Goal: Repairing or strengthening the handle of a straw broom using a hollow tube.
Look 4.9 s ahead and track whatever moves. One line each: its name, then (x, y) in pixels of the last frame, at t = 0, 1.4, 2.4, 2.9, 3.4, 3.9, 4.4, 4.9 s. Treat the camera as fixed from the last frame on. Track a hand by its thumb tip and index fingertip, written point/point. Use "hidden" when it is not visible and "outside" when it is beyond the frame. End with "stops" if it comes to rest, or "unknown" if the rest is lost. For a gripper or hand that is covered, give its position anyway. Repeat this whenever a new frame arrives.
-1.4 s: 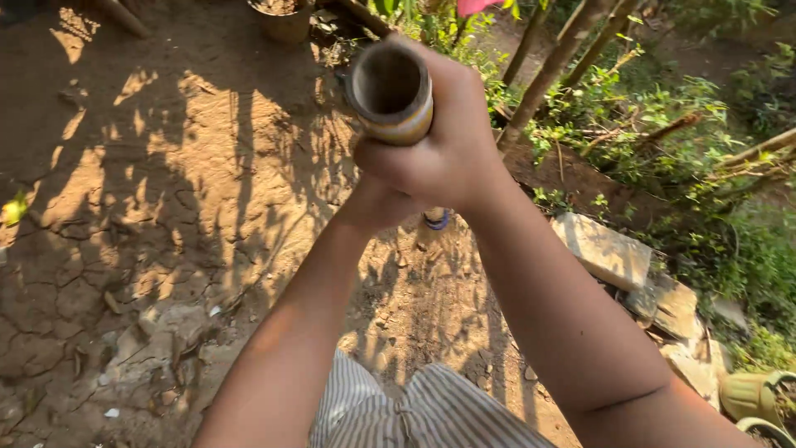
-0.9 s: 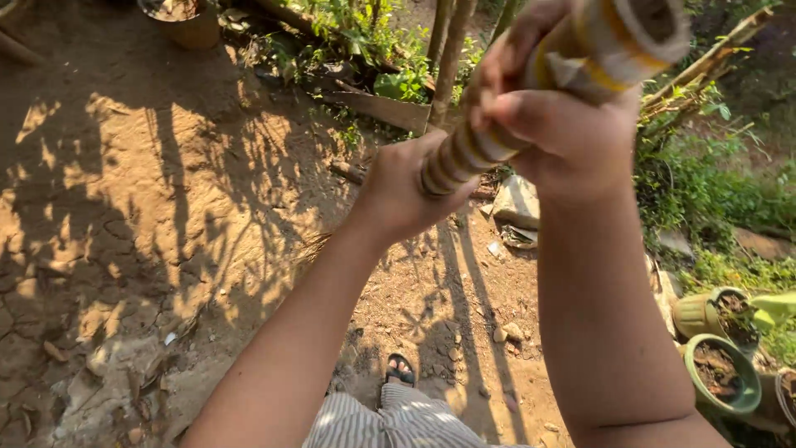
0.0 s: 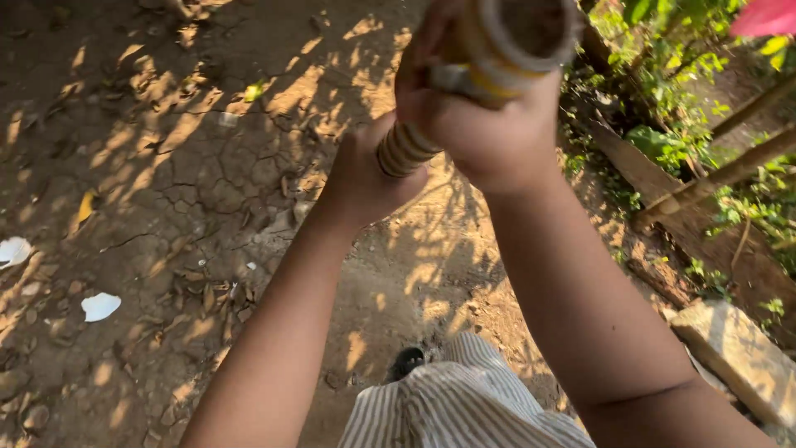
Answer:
straw broom with yellow-and-white striped tube handle: (417, 139) outside (258, 55) (160, 16) (81, 74) outside outside (1, 98)
left hand: (418, 166)/(406, 163) (321, 16)/(310, 11) (267, 59)/(264, 51) (183, 50)/(168, 27) (111, 118)/(90, 109) (73, 155)/(50, 160) (29, 133)/(6, 135) (73, 121)/(42, 137)
right hand: (415, 106)/(431, 66) outside (196, 51)/(189, 18) outside (34, 61)/(25, 31) outside outside outside

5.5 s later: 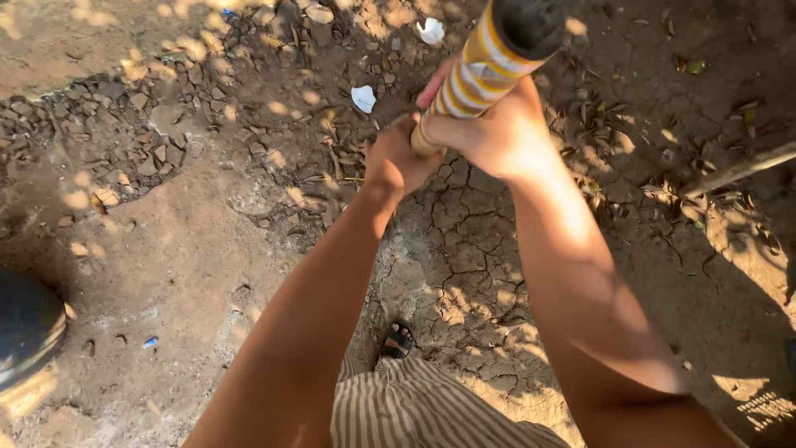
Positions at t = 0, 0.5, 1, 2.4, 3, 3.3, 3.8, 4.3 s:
straw broom with yellow-and-white striped tube handle: (442, 118) (335, 108) outside outside outside outside outside outside
left hand: (444, 153)/(429, 129) (336, 153)/(339, 127) (249, 71)/(257, 37) outside outside outside outside outside
right hand: (433, 124)/(437, 103) (330, 78)/(333, 48) outside outside outside outside outside outside

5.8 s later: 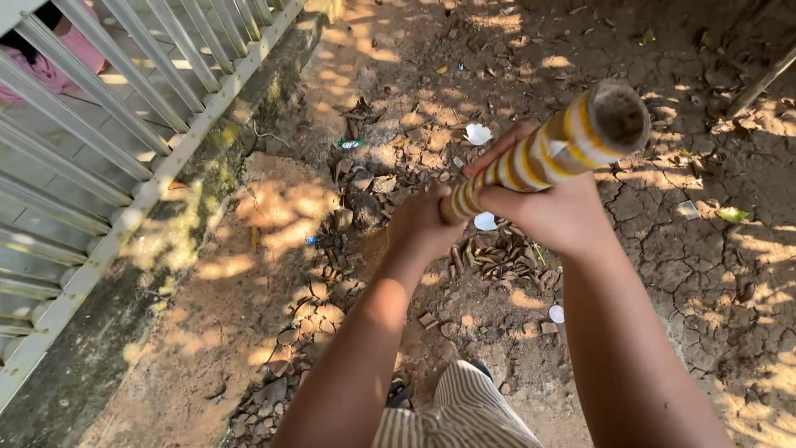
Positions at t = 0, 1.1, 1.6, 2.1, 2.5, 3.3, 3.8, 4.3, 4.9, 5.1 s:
straw broom with yellow-and-white striped tube handle: (466, 199) (458, 34) (478, 13) outside (501, 16) (423, 2) (417, 23) (346, 3) (304, 17) (284, 30)
left hand: (464, 214)/(455, 217) (459, 79)/(446, 86) (462, 75)/(458, 65) (523, 29)/(515, 11) (502, 69)/(492, 55) (424, 52)/(411, 51) (423, 75)/(414, 67) (351, 71)/(338, 55) (321, 56)/(309, 46) (298, 83)/(290, 73)
right hand: (479, 195)/(487, 168) (458, 13)/outside outside outside outside outside outside outside outside outside

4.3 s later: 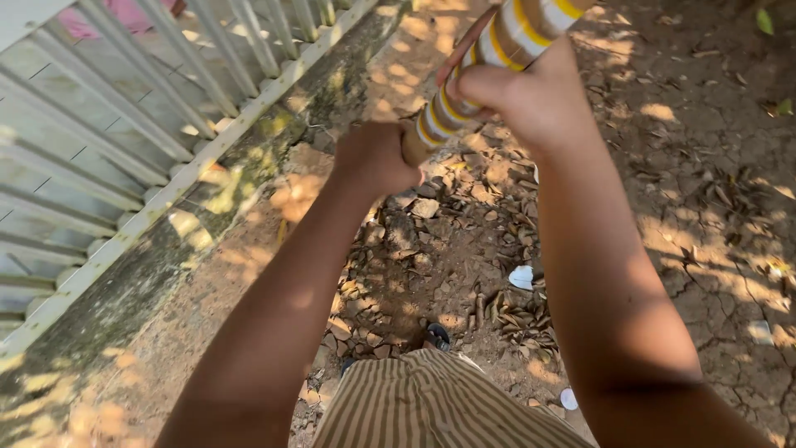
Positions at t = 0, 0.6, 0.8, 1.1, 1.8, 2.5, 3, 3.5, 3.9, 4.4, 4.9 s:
straw broom with yellow-and-white striped tube handle: (433, 128) (376, 134) (348, 150) (299, 235) (244, 243) (268, 116) (455, 7) (406, 52) outside (402, 1) (347, 47)
left hand: (417, 183)/(408, 154) (387, 156)/(376, 137) (352, 188)/(346, 170) (319, 268)/(304, 250) (253, 264)/(244, 244) (280, 154)/(265, 128) (450, 46)/(453, 34) (401, 79)/(394, 82) (464, 37)/(457, 28) (400, 42)/(392, 36) (349, 81)/(341, 79)
right hand: (465, 81)/(467, 44) (365, 107)/(367, 79) (348, 114)/(345, 85) (278, 220)/(279, 196) (223, 232)/(231, 204) (265, 78)/(269, 49) outside (421, 19)/(427, 15) outside outside outside

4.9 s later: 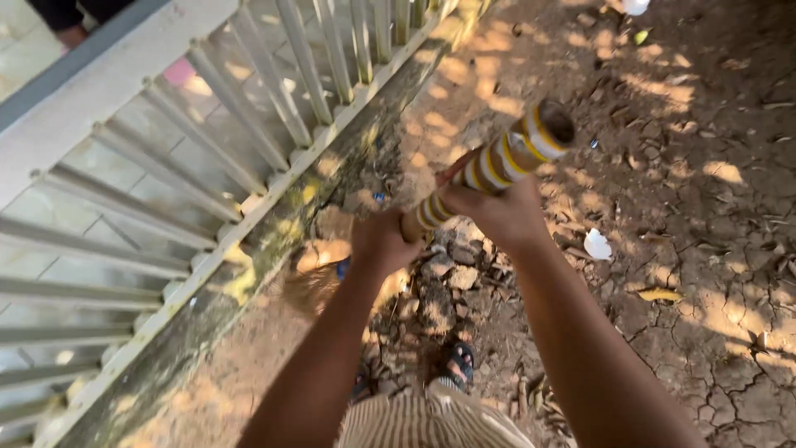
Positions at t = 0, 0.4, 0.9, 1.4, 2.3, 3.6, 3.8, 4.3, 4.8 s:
straw broom with yellow-and-white striped tube handle: (427, 215) (468, 182) (497, 166) (424, 196) (415, 188) (513, 187) (454, 196) (649, 194) (650, 165)
left hand: (419, 234)/(408, 227) (455, 209)/(441, 192) (488, 190)/(479, 172) (427, 219)/(422, 206) (430, 218)/(420, 181) (509, 223)/(488, 192) (446, 232)/(429, 199) (601, 227)/(584, 185) (615, 185)/(604, 148)
right hand: (450, 186)/(456, 168) (533, 125)/(537, 108) (590, 105)/(586, 92) (450, 167)/(457, 140) (474, 123)/(469, 102) (597, 146)/(603, 115) (501, 169)/(509, 143) outside (747, 144)/(774, 114)

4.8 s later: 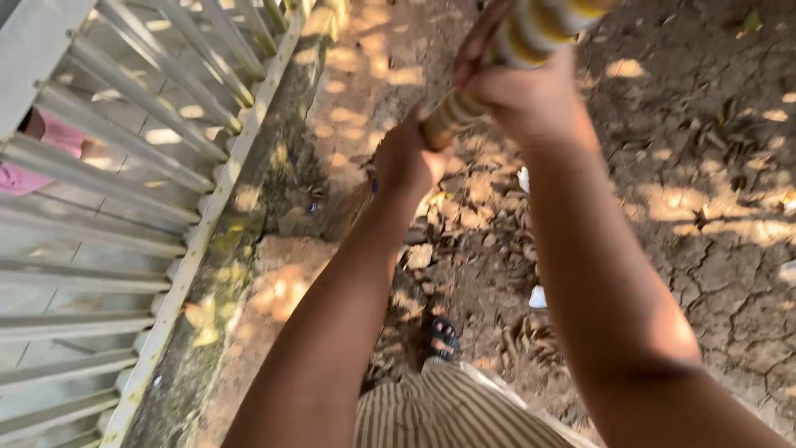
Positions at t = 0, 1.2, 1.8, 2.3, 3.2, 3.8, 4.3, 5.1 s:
straw broom with yellow-and-white striped tube handle: (448, 121) (460, 129) (449, 150) (456, 115) (387, 191) (324, 223) (344, 279) (417, 139)
left hand: (451, 143)/(428, 112) (458, 145)/(440, 139) (451, 179)/(437, 172) (453, 152)/(434, 128) (401, 215)/(382, 202) (349, 218)/(316, 207) (374, 266)/(354, 250) (415, 158)/(404, 142)
right hand: (481, 82)/(484, 49) (472, 102)/(479, 70) (458, 107)/(460, 87) (505, 38)/(516, 15) (413, 115)/(411, 93) (367, 199)/(364, 190) (325, 286)/(321, 279) (436, 118)/(439, 96)

